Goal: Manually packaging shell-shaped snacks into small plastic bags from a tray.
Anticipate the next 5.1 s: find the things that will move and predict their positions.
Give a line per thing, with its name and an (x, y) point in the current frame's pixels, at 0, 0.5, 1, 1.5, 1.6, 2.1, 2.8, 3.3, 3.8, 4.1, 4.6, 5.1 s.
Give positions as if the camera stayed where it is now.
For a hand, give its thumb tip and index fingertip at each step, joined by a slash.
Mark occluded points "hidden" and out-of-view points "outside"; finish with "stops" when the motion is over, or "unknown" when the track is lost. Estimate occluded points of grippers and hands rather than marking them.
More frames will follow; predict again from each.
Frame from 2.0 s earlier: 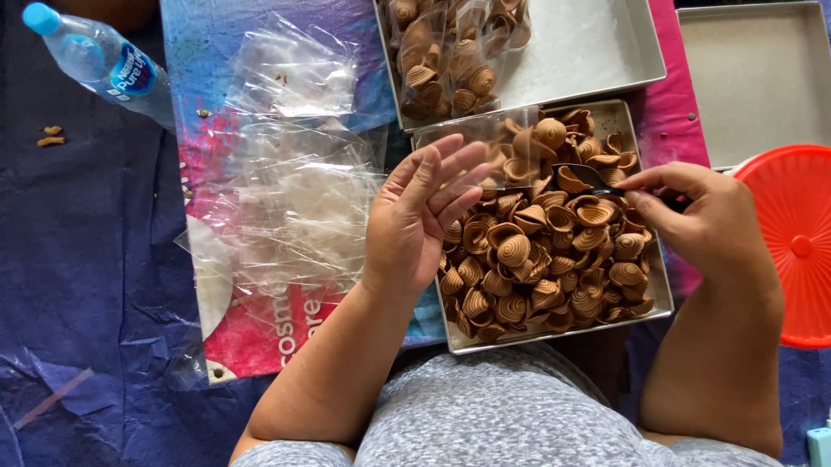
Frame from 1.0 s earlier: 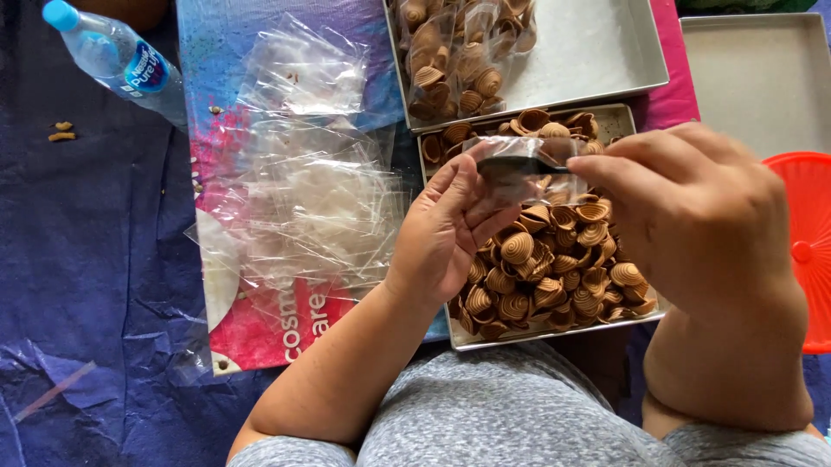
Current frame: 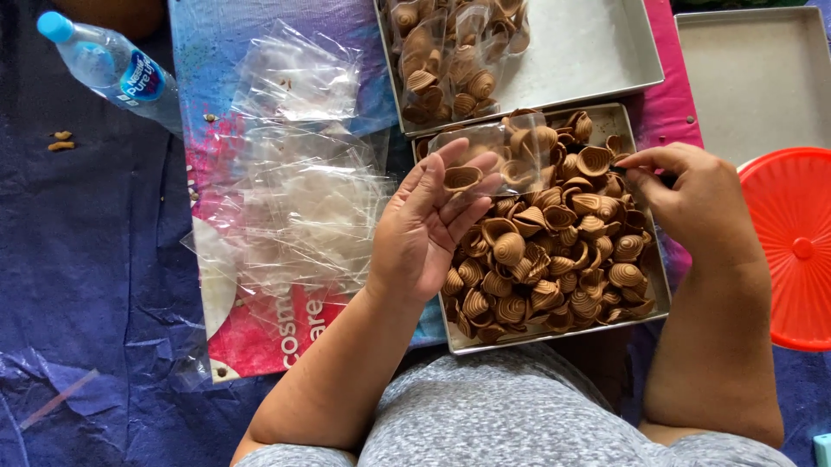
black plastic spoon: (623, 167) (629, 159) (615, 165) (629, 158) (635, 158) (621, 157) (589, 132) (581, 173) (517, 216) (513, 218) (563, 283) (564, 249)
small clear plastic bag: (491, 157) (486, 161) (481, 161) (482, 162) (483, 163) (481, 174) (482, 171) (488, 185) (499, 194) (500, 195) (491, 189) (527, 180)
left hand: (433, 163)/(465, 146) (436, 164)/(464, 147) (436, 166)/(462, 148) (438, 166)/(464, 151) (439, 167)/(465, 151) (455, 173)/(477, 154) (439, 170)/(475, 145) (476, 189)/(490, 151) (506, 217)/(525, 168) (496, 219)/(520, 172) (485, 213)/(498, 166) (500, 232)/(492, 145)
right hand: (628, 174)/(620, 166) (650, 165)/(642, 158) (622, 167)/(610, 158) (646, 160)/(640, 149) (653, 161)/(647, 149) (641, 153)/(632, 144) (630, 125)/(621, 126) (586, 179)/(578, 143) (546, 180)/(539, 166) (532, 170)/(533, 166) (544, 269)/(544, 199) (566, 220)/(564, 195)

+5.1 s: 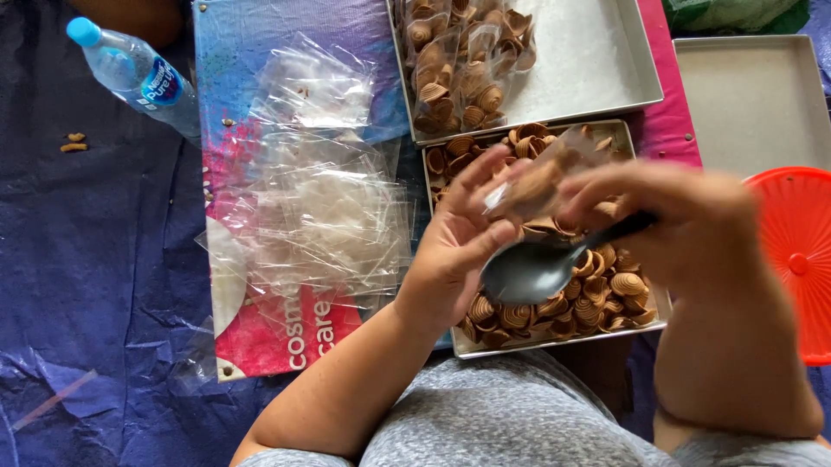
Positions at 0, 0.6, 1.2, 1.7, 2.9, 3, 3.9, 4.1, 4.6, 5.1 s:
black plastic spoon: (571, 252) (536, 60) (521, 49) (676, 96) (765, 243) (765, 255) (724, 258) (715, 255) (725, 258) (675, 263)
small clear plastic bag: (543, 179) (513, 66) (503, 75) stops
small clear plastic bag: hidden hidden hidden hidden (354, 112) (411, 138) (574, 212) (567, 205) (590, 222) (567, 183)
left hand: (511, 233)/(504, 152) (432, 195)/(418, 143) (416, 190)/(397, 140) (302, 117)/(309, 95) (365, 133)/(345, 115) (398, 159)/(393, 141) (527, 230)/(500, 189) (544, 250)/(528, 176) (525, 237)/(537, 212) (511, 225)/(521, 211)
right hand: (573, 224)/(572, 200) (553, 66)/(553, 51) (533, 63)/(533, 31) (686, 92)/(675, 106) (708, 191)/(699, 156) (669, 213)/(668, 190) (610, 219)/(597, 196) (606, 216)/(597, 180) (628, 212)/(640, 161) (557, 248)/(611, 159)

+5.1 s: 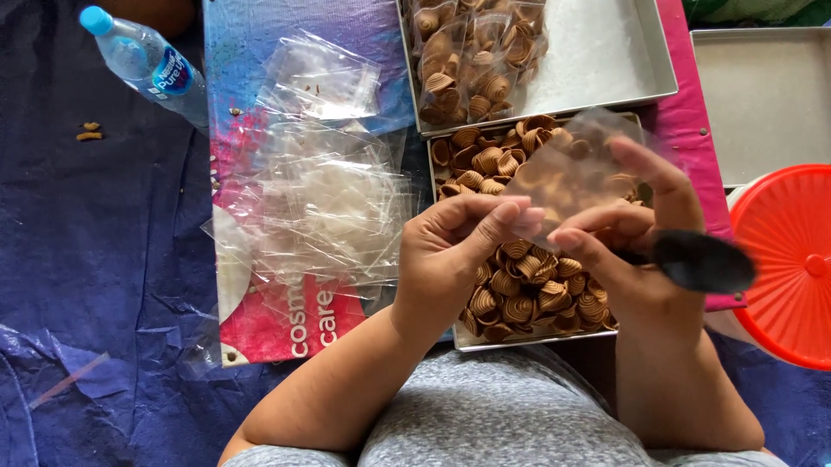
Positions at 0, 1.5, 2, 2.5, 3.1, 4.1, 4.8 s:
black plastic spoon: (682, 258) (601, 306) (604, 109) (601, 140) (620, 171) (661, 165) (574, 167)
small clear plastic bag: (571, 175) (545, 227) (474, 162) (485, 166) (495, 174) (502, 175) (521, 173)
left hand: (512, 217)/(524, 203) (526, 230)/(555, 214) (420, 176)/(447, 155) (433, 178)/(460, 157) (445, 180)/(471, 161) (462, 180)/(480, 160) (473, 182)/(494, 154)
right hand: (559, 242)/(618, 151) (553, 281)/(534, 237) (630, 123)/(619, 106) (641, 140)/(615, 133) (644, 175)/(616, 156) (682, 173)/(661, 149) (638, 169)/(580, 156)

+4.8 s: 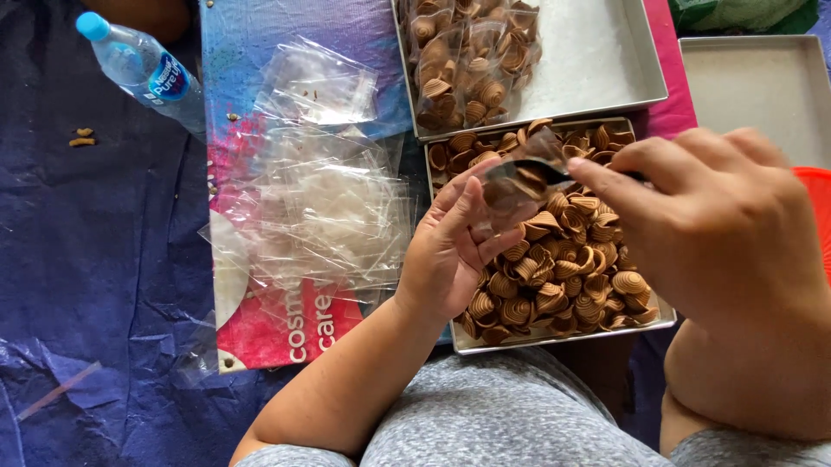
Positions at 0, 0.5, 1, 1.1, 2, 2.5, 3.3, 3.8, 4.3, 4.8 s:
black plastic spoon: (571, 173) (569, 188) (629, 136) (608, 144) (630, 154) (589, 217) (534, 303) (531, 292) (558, 272) (585, 198)
small clear plastic bag: (519, 179) (523, 191) (498, 177) (500, 177) (511, 185) (532, 191) (514, 229) (506, 218) (505, 243) (548, 162)
left hand: (472, 188)/(492, 161) (475, 192)/(499, 166) (445, 184)/(469, 160) (449, 184)/(470, 161) (468, 188)/(484, 165) (481, 198)/(498, 178) (514, 232)/(525, 190) (485, 224)/(496, 201) (497, 232)/(510, 234) (457, 220)/(466, 173)
right hand: (634, 175)/(577, 163) (615, 186)/(581, 175) (660, 132)/(648, 129) (631, 146)/(624, 142) (664, 162)/(651, 139) (602, 207)/(603, 180) (575, 259)/(527, 231) (515, 289)/(555, 200) (514, 267)/(516, 223) (579, 167)/(586, 147)

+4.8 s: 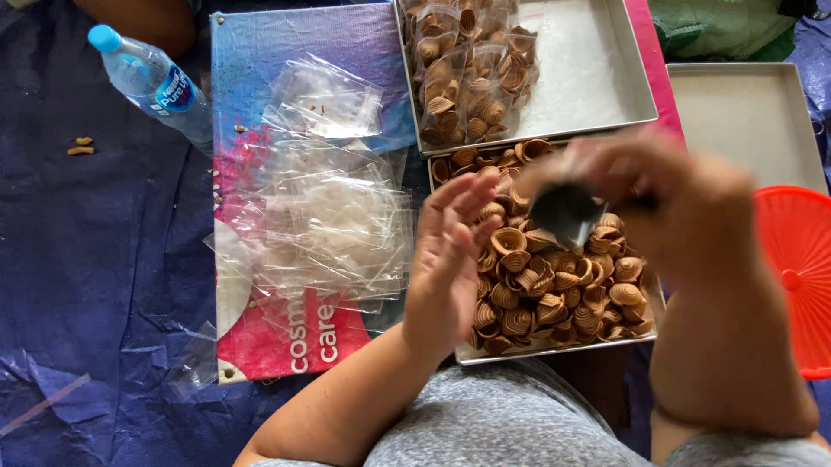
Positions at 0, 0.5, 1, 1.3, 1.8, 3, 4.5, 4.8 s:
black plastic spoon: (584, 210) (537, 47) (499, 50) (512, 46) (655, 8) (802, 200) (651, 245) (666, 192)
small clear plastic bag: (552, 175) (544, 87) (516, 72) (516, 75) (530, 67) stops
small clear plastic bag: hidden hidden hidden hidden hidden (327, 95) (540, 197) (542, 196)
left hand: (464, 230)/(471, 185) (428, 217)/(433, 178) (432, 215)/(436, 176) (436, 213)/(431, 171) (310, 130)/(309, 99) (320, 111)/(310, 63) (496, 214)/(490, 187) (511, 232)/(497, 191)
right hand: (579, 181)/(586, 162) (556, 88)/(552, 81) (524, 71)/(526, 64) (528, 85)/(524, 50) (643, 43)/(653, 4) (758, 196)/(747, 181) (591, 265)/(577, 242) (599, 222)/(639, 163)

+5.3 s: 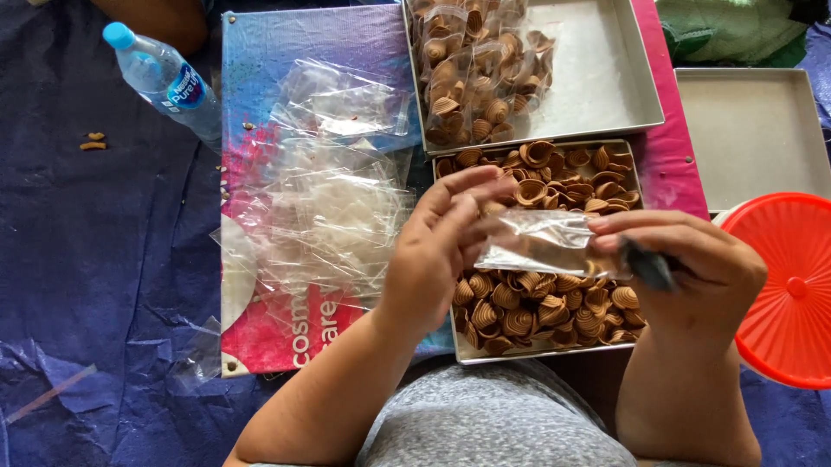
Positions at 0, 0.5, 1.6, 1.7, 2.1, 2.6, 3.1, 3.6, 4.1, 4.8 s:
black plastic spoon: (647, 265) (616, 244) (674, 178) (683, 177) (658, 180) (646, 182) (620, 197) (635, 185) (628, 197) (616, 181)
small clear plastic bag: (543, 241) (545, 234) (502, 197) (498, 190) (497, 189) (496, 191) (494, 194) (498, 189) (497, 191) (508, 201)
left hand: (470, 203)/(494, 177) (525, 253)/(532, 201) (461, 194)/(471, 193) (450, 186)/(467, 185) (448, 187)/(468, 180) (448, 188)/(467, 182) (448, 191)/(468, 181) (456, 187)/(471, 179) (455, 190)/(471, 180) (476, 190)/(493, 182)
right hand: (598, 266)/(618, 243) (596, 255)/(586, 225) (666, 207)/(686, 172) (691, 192)/(692, 176) (687, 191)/(672, 180) (667, 187)/(658, 182) (616, 201)/(606, 191) (647, 193)/(639, 177) (635, 208)/(624, 189) (633, 186)/(613, 175)

